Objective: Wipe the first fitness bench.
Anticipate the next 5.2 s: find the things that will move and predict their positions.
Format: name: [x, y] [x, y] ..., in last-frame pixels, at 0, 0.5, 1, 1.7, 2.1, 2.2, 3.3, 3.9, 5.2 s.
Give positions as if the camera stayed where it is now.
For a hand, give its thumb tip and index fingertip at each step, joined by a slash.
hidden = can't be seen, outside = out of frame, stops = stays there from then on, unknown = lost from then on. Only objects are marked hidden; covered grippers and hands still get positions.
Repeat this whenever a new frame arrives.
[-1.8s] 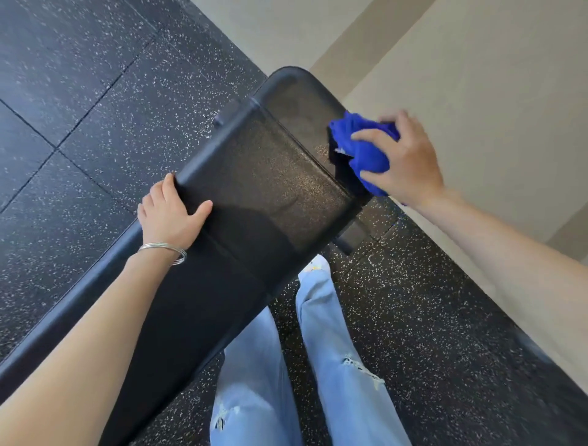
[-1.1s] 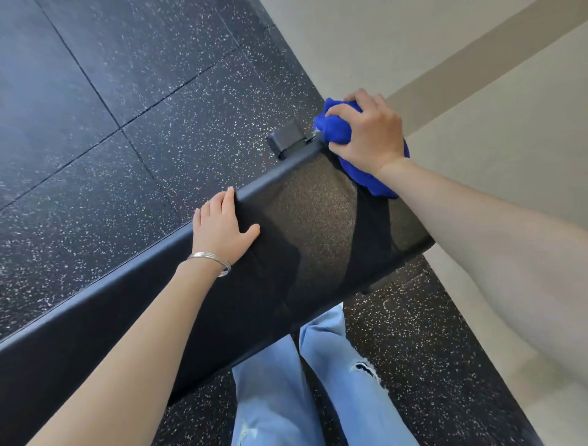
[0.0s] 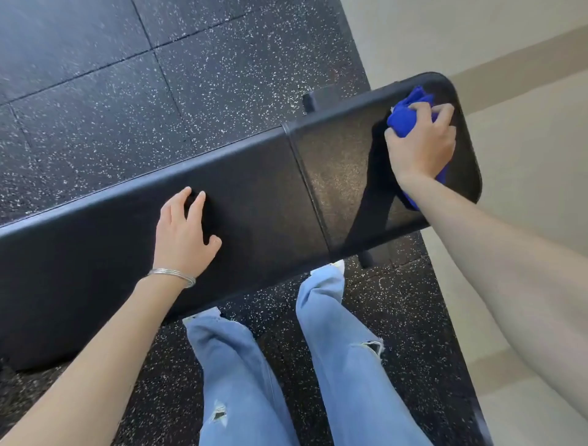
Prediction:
blue cleaning cloth: [412, 133] [267, 177] [55, 257] outside outside outside outside outside outside
left hand: [208, 238]/[197, 197] [106, 297]/[85, 259] outside outside outside outside outside outside outside
right hand: [391, 128]/[412, 112] [249, 185]/[262, 167] [46, 270]/[48, 253] outside outside outside outside outside outside

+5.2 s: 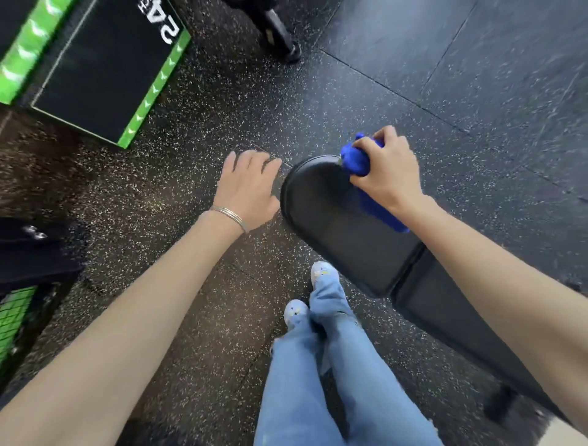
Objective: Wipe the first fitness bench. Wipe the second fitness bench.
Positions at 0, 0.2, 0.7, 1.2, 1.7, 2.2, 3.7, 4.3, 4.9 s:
blue cleaning cloth: [365, 175] [359, 149] [246, 1] outside outside outside outside outside outside
left hand: [274, 193]/[276, 154] [270, 147]/[269, 106] [139, 6]/outside outside outside outside outside outside outside
right hand: [354, 173]/[358, 147] [338, 151]/[348, 120] [224, 6]/outside outside outside outside outside outside outside

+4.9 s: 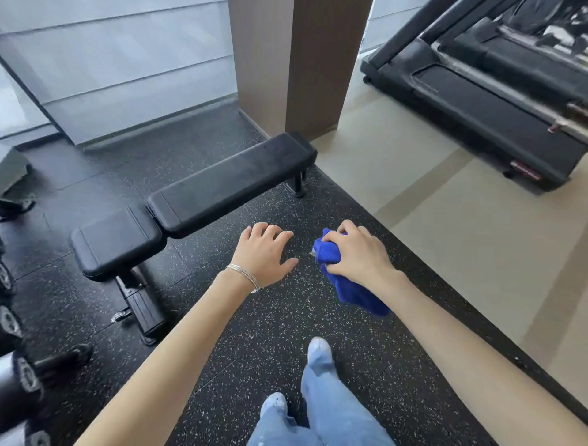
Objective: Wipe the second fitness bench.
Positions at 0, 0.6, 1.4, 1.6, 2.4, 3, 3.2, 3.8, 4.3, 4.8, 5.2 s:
blue cleaning cloth: [338, 267] [345, 166] [317, 109] [315, 107] [315, 107] [292, 143] [290, 146] [304, 145] [289, 134] [308, 147] [297, 147]
left hand: [297, 256]/[291, 227] [315, 167]/[307, 149] [295, 114]/[290, 101] [293, 108]/[289, 95] [304, 111]/[294, 101] [289, 147]/[276, 136] [285, 148]/[273, 138] [283, 148]/[269, 137] [283, 149]/[268, 138] [285, 163]/[270, 150] [280, 168]/[268, 155]
right hand: [324, 265]/[323, 241] [336, 164]/[333, 149] [311, 107]/[308, 100] [309, 105]/[307, 99] [309, 105]/[305, 102] [292, 148]/[289, 140] [292, 150]/[287, 143] [304, 147]/[303, 142] [288, 134]/[287, 131] [309, 151]/[305, 145] [298, 150]/[295, 145]

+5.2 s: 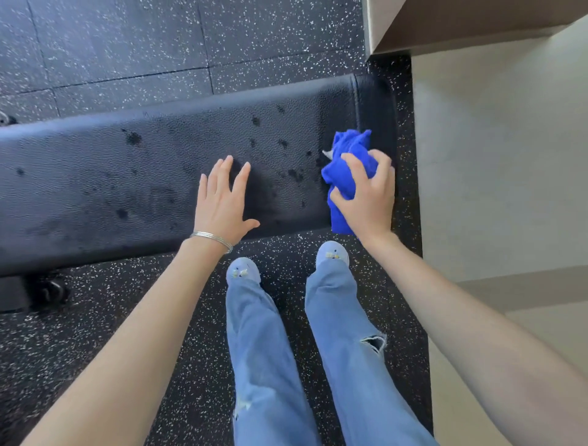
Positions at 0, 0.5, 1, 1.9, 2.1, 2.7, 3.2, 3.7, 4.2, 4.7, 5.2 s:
blue cleaning cloth: [346, 175] [319, 142] [288, 207] [327, 148] [234, 109] [313, 89] [294, 107] [211, 113] [273, 180] [132, 218] [139, 188]
left hand: [257, 220]/[243, 161] [217, 224]/[210, 171] [201, 221]/[194, 157] [202, 219]/[195, 153] [170, 207]/[154, 144] [162, 201]/[144, 139] [164, 200]/[144, 139] [162, 201]/[144, 139] [84, 234]/[85, 169] [52, 237]/[51, 174] [55, 241]/[46, 175]
right hand: [340, 186]/[347, 159] [310, 139]/[325, 108] [301, 229]/[287, 206] [318, 139]/[337, 116] [222, 101]/[241, 71] [304, 71]/[332, 55] [291, 117]/[293, 78] [202, 125]/[213, 90] [261, 188]/[283, 164] [149, 253]/[128, 215] [129, 208]/[144, 178]

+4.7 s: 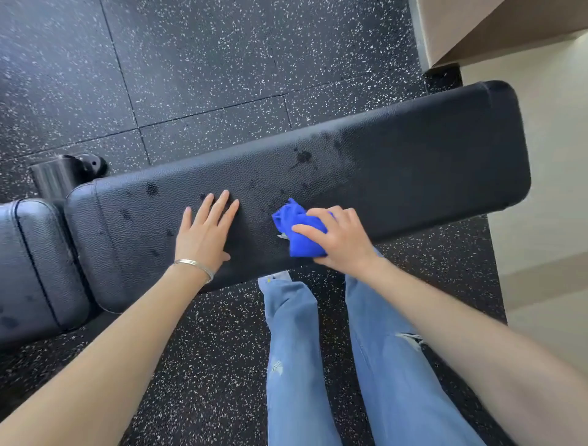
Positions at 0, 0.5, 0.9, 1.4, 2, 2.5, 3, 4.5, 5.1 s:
blue cleaning cloth: [301, 230] [315, 200] [345, 184] [249, 182] [334, 139] [296, 150] [295, 163] [297, 232] [143, 263]
left hand: [227, 256]/[232, 197] [229, 260]/[228, 198] [227, 257]/[219, 195] [227, 259]/[218, 195] [230, 256]/[219, 195] [228, 258]/[218, 196] [227, 258]/[218, 192] [91, 311]/[70, 262] [78, 313]/[42, 260]
right hand: [318, 260]/[302, 226] [304, 219]/[317, 191] [345, 201]/[345, 168] [250, 202]/[250, 167] [324, 129]/[341, 104] [295, 155]/[287, 121] [287, 173]/[295, 142] [288, 236]/[310, 214] [154, 281]/[138, 249]

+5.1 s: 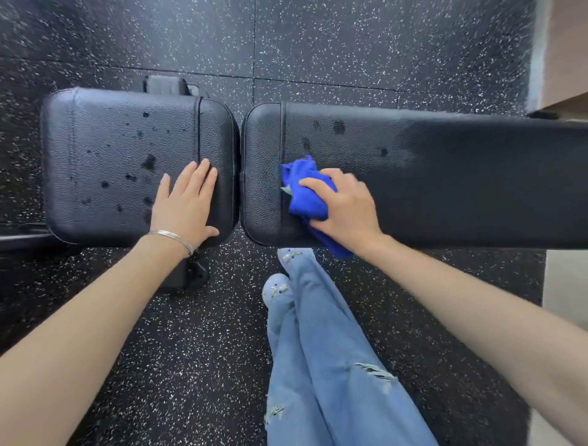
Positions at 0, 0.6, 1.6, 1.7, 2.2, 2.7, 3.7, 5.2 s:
blue cleaning cloth: [310, 198] [300, 120] [230, 103] [235, 124] [269, 125] [286, 184] [287, 258] [174, 184]
left hand: [219, 231]/[210, 164] [217, 232]/[208, 166] [214, 217]/[209, 164] [217, 222]/[209, 164] [220, 230]/[208, 165] [216, 223]/[209, 165] [208, 229]/[205, 181] [118, 237]/[140, 192]
right hand: [314, 219]/[309, 183] [289, 125]/[305, 94] [221, 119]/[229, 81] [231, 145]/[237, 107] [269, 135]/[261, 95] [285, 205]/[285, 168] [298, 274]/[288, 252] [167, 195]/[173, 158]

